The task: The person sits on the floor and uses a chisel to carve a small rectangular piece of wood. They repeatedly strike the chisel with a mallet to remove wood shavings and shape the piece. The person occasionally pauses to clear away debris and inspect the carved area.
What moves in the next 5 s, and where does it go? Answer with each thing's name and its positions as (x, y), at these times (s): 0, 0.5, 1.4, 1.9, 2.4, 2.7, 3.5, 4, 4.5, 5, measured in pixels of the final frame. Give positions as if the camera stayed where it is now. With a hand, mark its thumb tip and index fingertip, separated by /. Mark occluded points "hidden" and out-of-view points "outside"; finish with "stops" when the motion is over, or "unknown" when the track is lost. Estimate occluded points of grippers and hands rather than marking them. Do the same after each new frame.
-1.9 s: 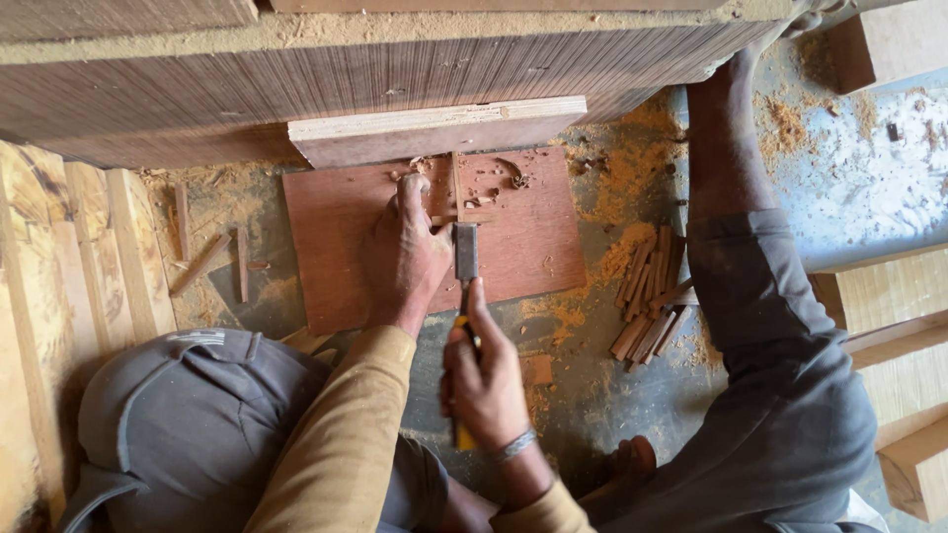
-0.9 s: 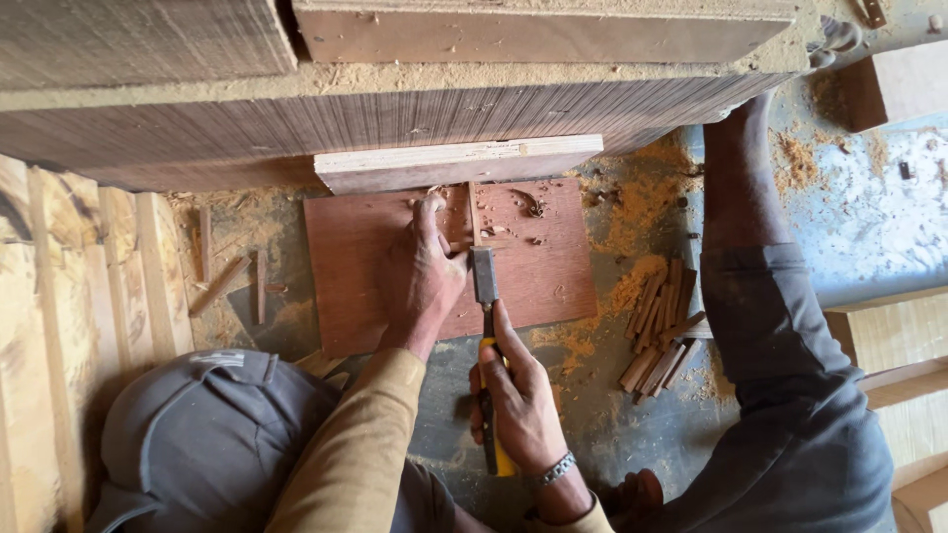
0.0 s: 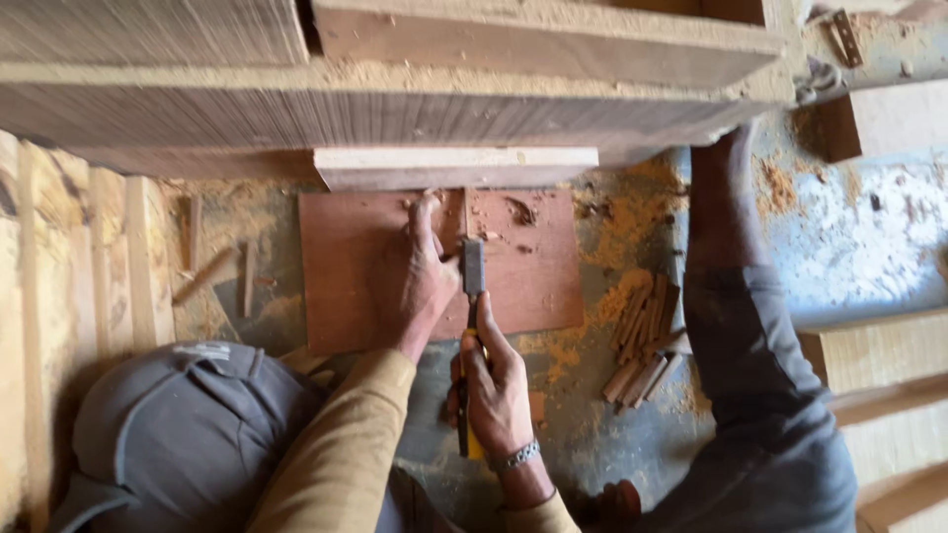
chisel with yellow and black handle: (472, 348) (473, 347) (478, 330) (478, 293) (483, 335) (479, 312) (539, 347) (527, 344) (496, 350) (507, 345)
left hand: (470, 251)/(431, 199) (469, 261)/(427, 204) (463, 262)/(433, 206) (465, 259)/(432, 211) (461, 258)/(430, 203) (462, 256)/(430, 198) (455, 256)/(441, 254) (476, 275)/(432, 220) (476, 273)/(432, 218) (448, 247)/(441, 229)
right hand: (466, 340)/(487, 295) (469, 338)/(487, 291) (474, 318)/(484, 274) (477, 279)/(486, 242) (480, 319)/(489, 275) (474, 295)/(482, 255) (532, 349)/(555, 298) (527, 341)/(539, 296) (493, 350)/(505, 298) (501, 345)/(518, 293)

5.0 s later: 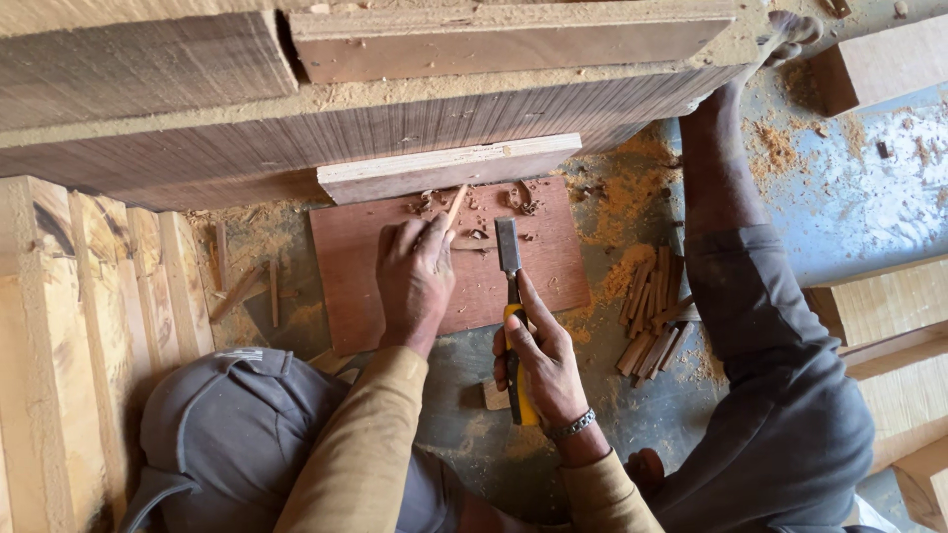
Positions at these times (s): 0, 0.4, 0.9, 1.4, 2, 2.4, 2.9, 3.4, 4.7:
chisel with yellow and black handle: (515, 320) (516, 316) (489, 317) (484, 307) (476, 285) (535, 273) (486, 320) (480, 299) (531, 287)
left hand: (451, 235)/(443, 219) (455, 258)/(466, 234) (469, 254)/(434, 195) (462, 253)/(429, 193) (464, 245)/(425, 187) (468, 249)/(424, 190) (463, 247)/(426, 192) (475, 255)/(420, 197) (456, 240)/(451, 224)
right hand: (508, 320)/(522, 271) (511, 314)/(521, 267) (484, 312)/(493, 264) (477, 297)/(489, 255) (471, 276)/(483, 237) (553, 266)/(550, 230) (481, 307)/(489, 265) (476, 283)/(480, 243) (531, 278)/(552, 236)

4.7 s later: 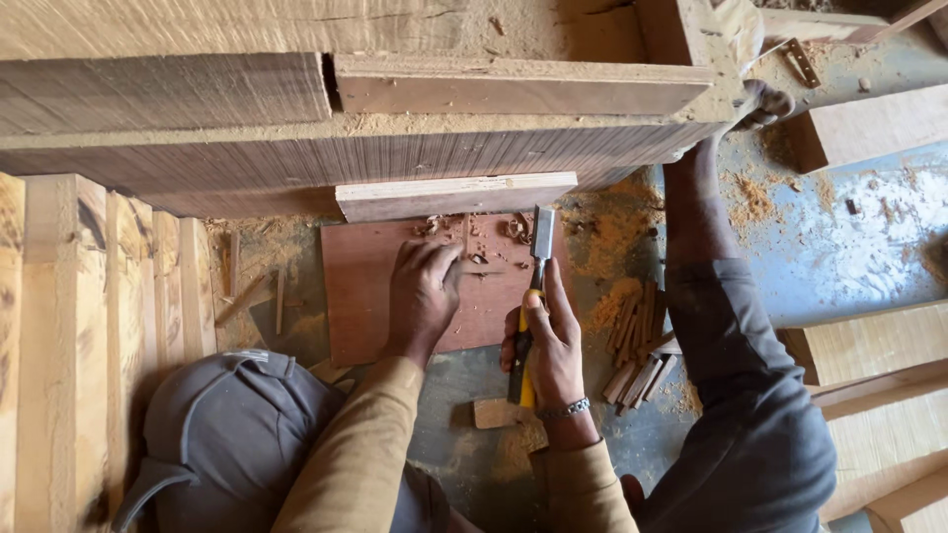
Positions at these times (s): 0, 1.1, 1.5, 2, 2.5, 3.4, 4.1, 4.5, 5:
chisel with yellow and black handle: (532, 305) (499, 363) (490, 361) (470, 325) (478, 307) (476, 315) (482, 335) (481, 309) (481, 299)
left hand: (463, 258)/(459, 243) (471, 270)/(451, 231) (470, 269)/(442, 221) (463, 272)/(437, 218) (473, 274)/(437, 223) (473, 265)/(435, 218) (475, 267)/(430, 212) (475, 268)/(433, 212) (471, 269)/(423, 211)
right hand: (533, 296)/(553, 259) (498, 346)/(503, 306) (489, 343)/(495, 305) (468, 306)/(473, 271) (479, 284)/(465, 270) (476, 292)/(472, 266) (482, 314)/(486, 277) (481, 285)/(477, 257) (492, 273)/(472, 265)

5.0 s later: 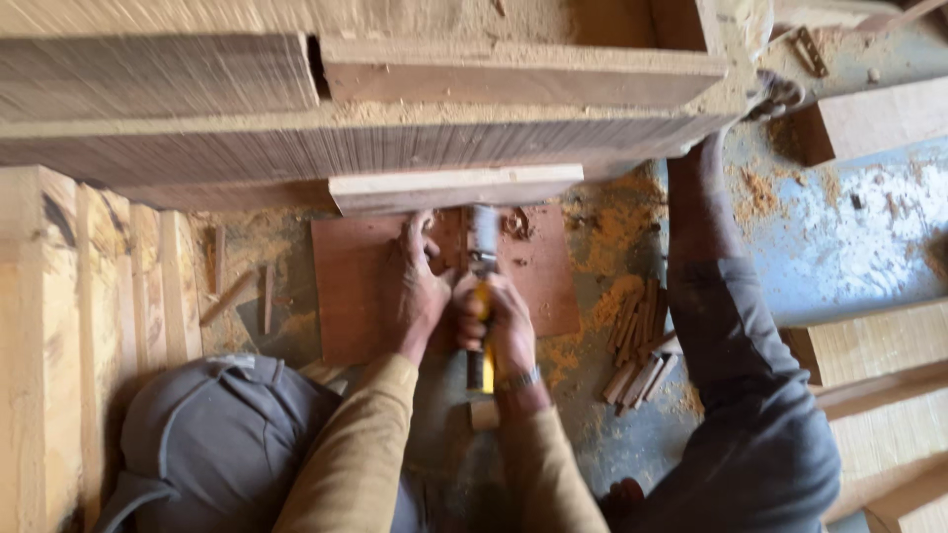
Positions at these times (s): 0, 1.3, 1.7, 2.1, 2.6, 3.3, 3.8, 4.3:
chisel with yellow and black handle: (481, 299) (490, 340) (485, 339) (479, 330) (490, 341) (483, 298) (518, 314) (537, 364)
left hand: (471, 267)/(423, 206) (480, 268)/(435, 213) (471, 261)/(437, 211) (472, 258)/(434, 208) (475, 264)/(436, 210) (473, 267)/(437, 212) (476, 261)/(461, 237) (453, 250)/(441, 235)
right hand: (494, 273)/(473, 264) (494, 316)/(495, 283) (486, 315)/(485, 282) (482, 309)/(484, 277) (492, 322)/(499, 284) (483, 272)/(467, 261) (529, 293)/(539, 258) (538, 349)/(552, 304)

